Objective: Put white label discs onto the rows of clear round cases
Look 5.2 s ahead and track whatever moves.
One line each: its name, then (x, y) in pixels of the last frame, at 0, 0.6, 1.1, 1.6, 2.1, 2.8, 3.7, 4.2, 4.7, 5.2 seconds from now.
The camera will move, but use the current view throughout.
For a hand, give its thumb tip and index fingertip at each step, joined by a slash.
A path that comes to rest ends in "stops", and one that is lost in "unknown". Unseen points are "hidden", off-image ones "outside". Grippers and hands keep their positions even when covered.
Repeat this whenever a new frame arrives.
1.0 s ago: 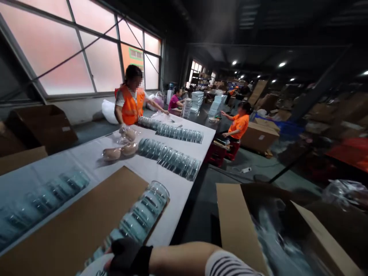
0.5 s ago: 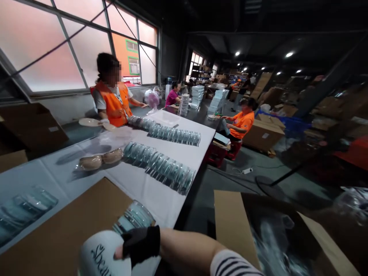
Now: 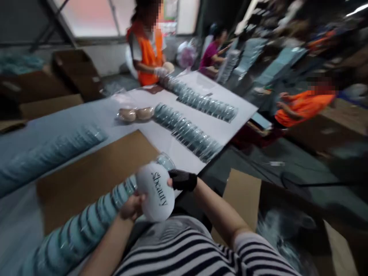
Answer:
stack of white label discs: (155, 192) (151, 170) (153, 162) (154, 155) (155, 149) (151, 157) (145, 157) (145, 158) (140, 163) (134, 164)
white label disc: hidden hidden hidden hidden hidden hidden hidden hidden (148, 162) (161, 187)
left hand: (151, 189)/(151, 175) (147, 180)/(148, 178) unknown
right hand: (163, 181)/(161, 181) (159, 183)/(156, 176) unknown

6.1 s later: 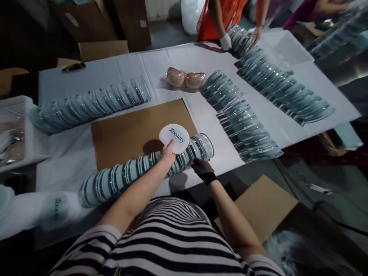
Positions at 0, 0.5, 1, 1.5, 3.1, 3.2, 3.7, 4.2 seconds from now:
stack of white label discs: (174, 138) (169, 141) (165, 140) (163, 143) (152, 145) stops
white label disc: hidden (181, 138) (194, 162) hidden hidden hidden hidden hidden
left hand: (173, 140)/(172, 136) (174, 144)/(172, 142) (165, 143)/(164, 139) (162, 143)/(161, 139) (151, 143)/(150, 140) stops
right hand: (190, 164)/(190, 164) (181, 148)/(189, 136) (199, 172)/(202, 170) (181, 171)/(183, 168) (168, 174)/(172, 172) (169, 171)/(173, 172) (168, 172)/(170, 172) (164, 178)/(164, 179)

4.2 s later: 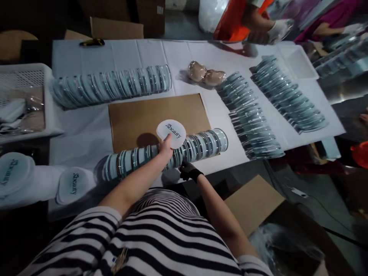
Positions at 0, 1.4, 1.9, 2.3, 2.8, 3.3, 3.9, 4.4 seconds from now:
stack of white label discs: (171, 133) (160, 135) (160, 134) (156, 141) (152, 137) (154, 137) (150, 138) (151, 138)
white label disc: hidden hidden hidden (165, 142) (167, 144) (177, 176) hidden hidden
left hand: (171, 133)/(168, 131) (160, 135)/(158, 132) (159, 135)/(157, 133) (163, 143)/(162, 142) (156, 141)/(155, 138) (155, 137)/(154, 135) (150, 136)/(149, 134) (152, 139)/(150, 138)
right hand: (179, 166)/(178, 168) (174, 166)/(175, 165) (168, 162)/(169, 166) (168, 151)/(172, 140) (173, 172)/(182, 163) (183, 185)/(185, 180) (164, 169)/(165, 168) unknown

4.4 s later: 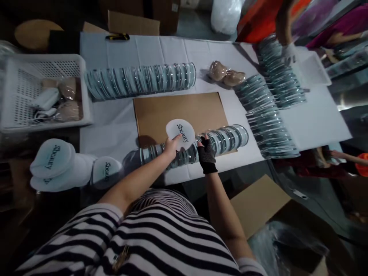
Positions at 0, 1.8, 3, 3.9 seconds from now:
stack of white label discs: (180, 133) (169, 139) (155, 134) (146, 143)
left hand: (182, 134)/(179, 133) (171, 142)/(171, 141) (154, 133)/(153, 131) (145, 141)/(144, 140)

